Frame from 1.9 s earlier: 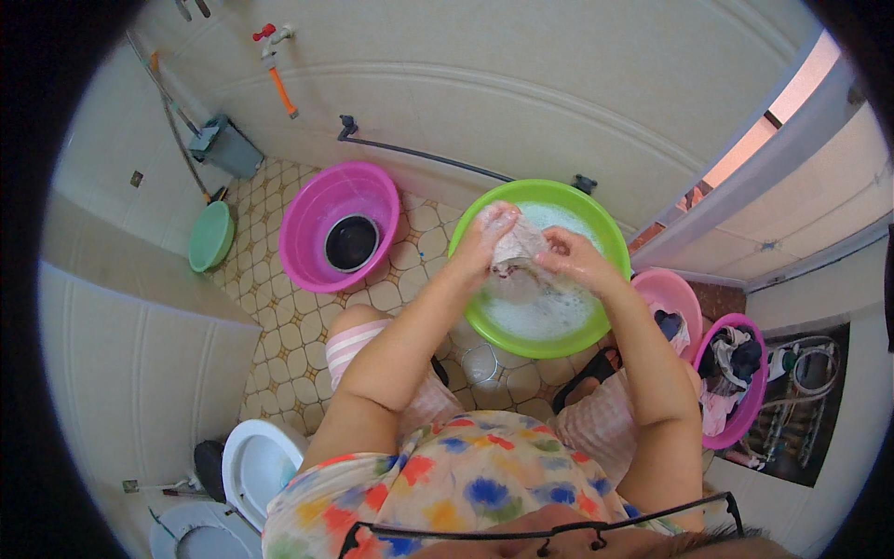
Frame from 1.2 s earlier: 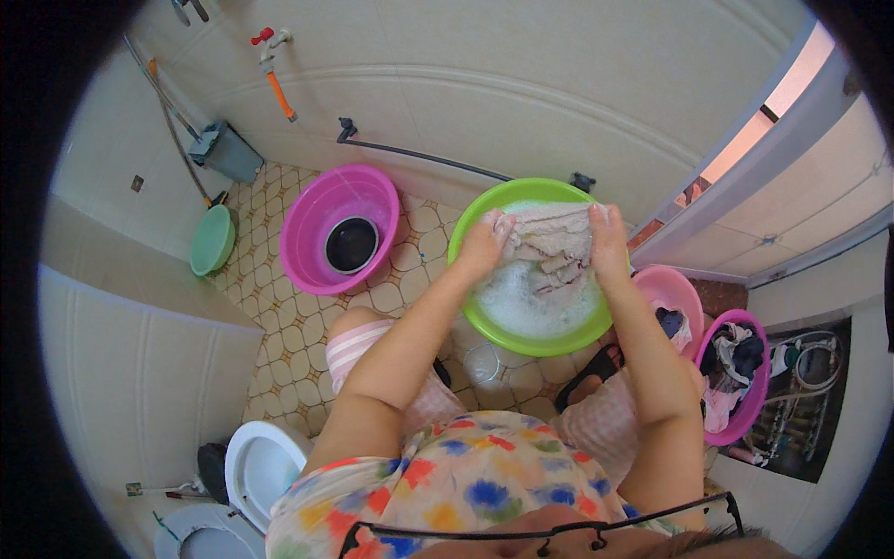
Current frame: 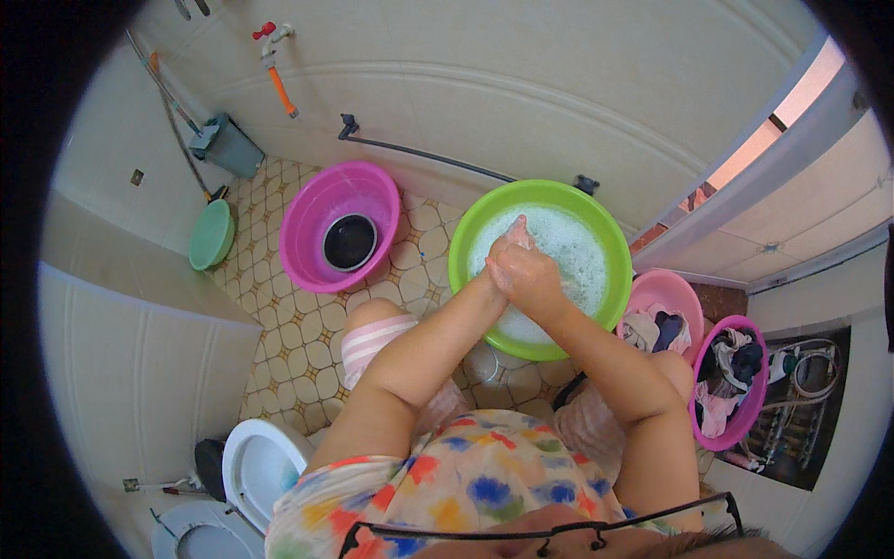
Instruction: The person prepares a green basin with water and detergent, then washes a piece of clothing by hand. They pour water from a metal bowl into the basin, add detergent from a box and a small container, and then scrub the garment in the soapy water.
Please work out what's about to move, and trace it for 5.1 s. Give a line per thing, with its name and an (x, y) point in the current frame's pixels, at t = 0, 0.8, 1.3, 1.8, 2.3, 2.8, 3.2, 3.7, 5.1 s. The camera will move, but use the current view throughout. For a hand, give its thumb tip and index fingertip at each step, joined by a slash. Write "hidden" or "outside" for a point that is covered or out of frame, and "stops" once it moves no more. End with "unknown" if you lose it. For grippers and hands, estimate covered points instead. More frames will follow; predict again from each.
pale pink garment with dark trim: (518, 245) (522, 250) (524, 252) (528, 280) (541, 285) (552, 249) (535, 253) (563, 249) (524, 246)
left hand: (528, 227)/(539, 231) (530, 226)/(543, 237) (525, 226)/(537, 237) (535, 227)/(549, 236) (544, 224)/(556, 240) (522, 207)/(533, 207) (515, 213)/(522, 207) (527, 244)/(529, 235) (527, 228)/(543, 230)
right hand: (503, 255)/(515, 256) (512, 258)/(523, 260) (502, 261)/(513, 262) (510, 254)/(524, 257) (524, 249)/(536, 249) (595, 212)/(594, 214) (572, 259)/(571, 244) (602, 215)/(588, 223) (519, 246)/(528, 252)

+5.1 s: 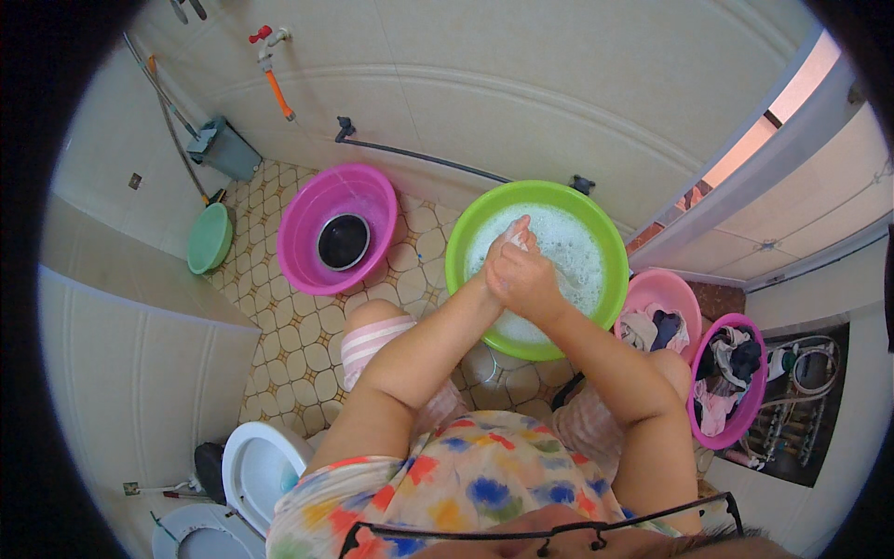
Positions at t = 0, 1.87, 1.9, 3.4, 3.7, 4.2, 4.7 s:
pale pink garment with dark trim: (518, 247) (526, 266) (527, 266) (545, 260) (511, 265) (515, 272) (520, 276)
left hand: (520, 229)/(537, 231) (510, 224)/(516, 222) (516, 232)/(520, 228) (544, 220)/(564, 225) (527, 222)/(548, 226) (538, 228)/(555, 235) (541, 230)/(561, 233)
right hand: (513, 247)/(522, 253) (571, 258)/(566, 244) (575, 255)/(570, 245) (538, 226)/(548, 228) (501, 253)/(514, 253) (510, 248)/(524, 252) (516, 246)/(529, 249)

